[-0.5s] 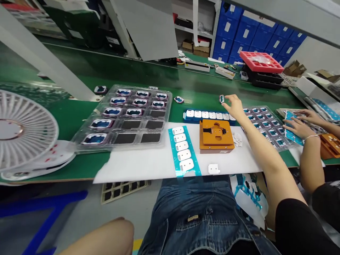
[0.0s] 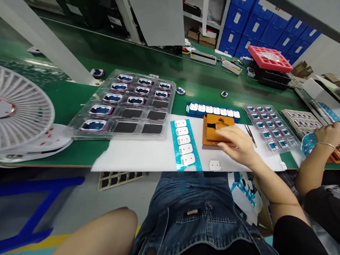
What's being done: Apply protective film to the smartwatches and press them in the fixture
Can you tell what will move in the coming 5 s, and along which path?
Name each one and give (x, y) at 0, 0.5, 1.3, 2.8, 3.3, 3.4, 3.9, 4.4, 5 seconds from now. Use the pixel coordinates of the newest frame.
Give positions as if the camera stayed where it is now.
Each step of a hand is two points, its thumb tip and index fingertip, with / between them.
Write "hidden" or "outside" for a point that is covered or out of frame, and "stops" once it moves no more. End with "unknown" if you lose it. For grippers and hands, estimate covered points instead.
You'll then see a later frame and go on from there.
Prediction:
purple smartwatch case: (161, 94) (161, 94) (161, 94) (158, 90) (219, 155) (223, 147) (224, 125) stops
teal film backing sheet: (185, 145) (185, 145) (184, 151) (192, 139) stops
white-backed protective film piece: (188, 159) (188, 159) (189, 168) (224, 127) (224, 127) (224, 127) hidden hidden hidden
right hand: (220, 143)/(215, 134) (194, 171)/(188, 166) (189, 174)/(186, 174) (231, 141)/(228, 137) (218, 163)/(214, 160) (222, 155)/(217, 149) (219, 131)/(221, 113) (214, 154)/(212, 126) (242, 142)/(239, 126)

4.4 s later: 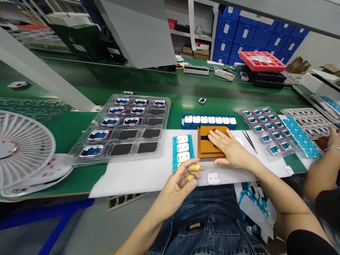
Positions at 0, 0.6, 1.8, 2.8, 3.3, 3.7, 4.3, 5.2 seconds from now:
purple smartwatch case: (218, 137) (219, 138) (210, 179) (209, 139) (209, 108) stops
purple smartwatch case: (159, 103) (159, 103) (159, 103) (159, 103) (159, 103) (159, 103) (159, 103) (181, 134)
teal film backing sheet: (183, 154) (183, 154) (183, 154) (183, 154) (183, 170) (181, 171) (181, 165) (181, 165)
white-backed protective film piece: (182, 174) (182, 174) (182, 174) (182, 174) (182, 174) (184, 186) (216, 137) (216, 138)
left hand: (196, 179)/(199, 161) (218, 142)/(225, 132) (213, 185)/(212, 165) (184, 192)/(185, 186) (188, 206)/(185, 214) (189, 195)/(189, 199) (180, 207)/(179, 206) unknown
right hand: (210, 166)/(206, 138) (236, 152)/(232, 134) (213, 176)/(211, 171) (214, 142)/(210, 142) (221, 107)/(220, 101) (189, 195)/(187, 191) (215, 132)/(216, 136) (232, 150)/(228, 146)

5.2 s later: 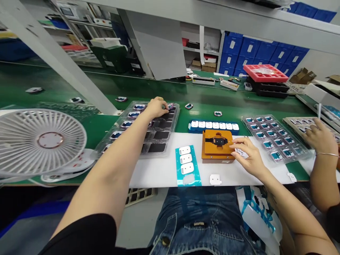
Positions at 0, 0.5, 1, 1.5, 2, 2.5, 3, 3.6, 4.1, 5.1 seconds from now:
purple smartwatch case: (188, 136) (207, 164) (219, 145) (219, 139) (220, 140) (221, 140) (212, 164) (210, 173) (210, 174) (210, 178)
white-backed protective film piece: (220, 141) (220, 141) hidden hidden hidden hidden (212, 164) (211, 174) (241, 148) hidden
right hand: (233, 151)/(229, 148) (212, 170)/(205, 167) (218, 152)/(216, 141) (218, 146)/(214, 130) (213, 163)/(210, 138) (234, 154)/(232, 138) (213, 171)/(218, 164) (215, 176)/(214, 176) (245, 145)/(242, 147) (258, 148)/(258, 158)

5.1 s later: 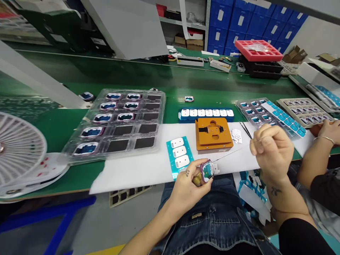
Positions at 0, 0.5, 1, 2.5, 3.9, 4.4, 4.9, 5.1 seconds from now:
purple smartwatch case: (207, 171) (208, 170) (205, 171) (198, 168) (193, 165) (194, 165) (192, 166) (179, 150)
left hand: (209, 178)/(208, 162) (209, 177)/(208, 161) (207, 177)/(207, 162) (202, 174)/(199, 160) (199, 176)/(195, 157) (201, 171)/(194, 160) (198, 170)/(192, 156) (185, 156)/(178, 146)
right hand: (259, 136)/(259, 147) (217, 176)/(222, 171) (237, 157)/(238, 163) (240, 140)/(237, 141) unknown

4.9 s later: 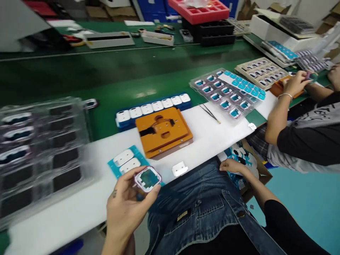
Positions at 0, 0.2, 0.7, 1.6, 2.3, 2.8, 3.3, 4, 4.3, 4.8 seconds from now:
purple smartwatch case: (148, 179) (119, 171) (98, 196) (98, 196) (98, 196) (101, 197) (129, 192) (159, 126) (159, 126) (156, 127)
teal film backing sheet: (129, 166) (129, 166) (129, 166) (136, 183) (130, 179) stops
white-backed protective film piece: (131, 182) (131, 182) (131, 182) (141, 196) (161, 128) (148, 132) (148, 132) hidden hidden hidden
left hand: (155, 181)/(144, 169) (128, 175)/(116, 165) (100, 226)/(97, 226) (149, 203)/(158, 194) (121, 218)/(126, 213) (110, 201)/(93, 189) (108, 204)/(130, 173) (104, 185)/(88, 178) (107, 184)/(91, 177) (106, 184)/(91, 176)
right hand: (217, 165)/(218, 165) (195, 195)/(198, 196) (148, 211)/(139, 185) (148, 197)/(142, 202) (161, 123)/(158, 120) (145, 177)/(131, 176) (145, 191)/(119, 190) (163, 130)/(142, 106) (163, 131)/(143, 108) (166, 157)/(144, 128)

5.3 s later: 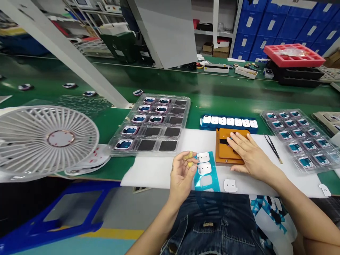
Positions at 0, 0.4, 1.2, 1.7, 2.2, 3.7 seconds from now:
purple smartwatch case: (239, 142) (240, 143) (225, 172) (228, 187) (234, 189) (233, 193)
white-backed protective film piece: hidden hidden (225, 173) (228, 187) (234, 189) (233, 193)
left hand: (195, 165)/(189, 153) (213, 162)/(213, 151) (226, 178)/(223, 160) (227, 191)/(221, 181) (233, 199)/(227, 182) (233, 202)/(228, 187)
right hand: (227, 170)/(225, 140) (252, 166)/(248, 130) (237, 179)/(236, 170) (229, 181)/(229, 183) (226, 185)/(227, 183) (234, 184)/(226, 187)

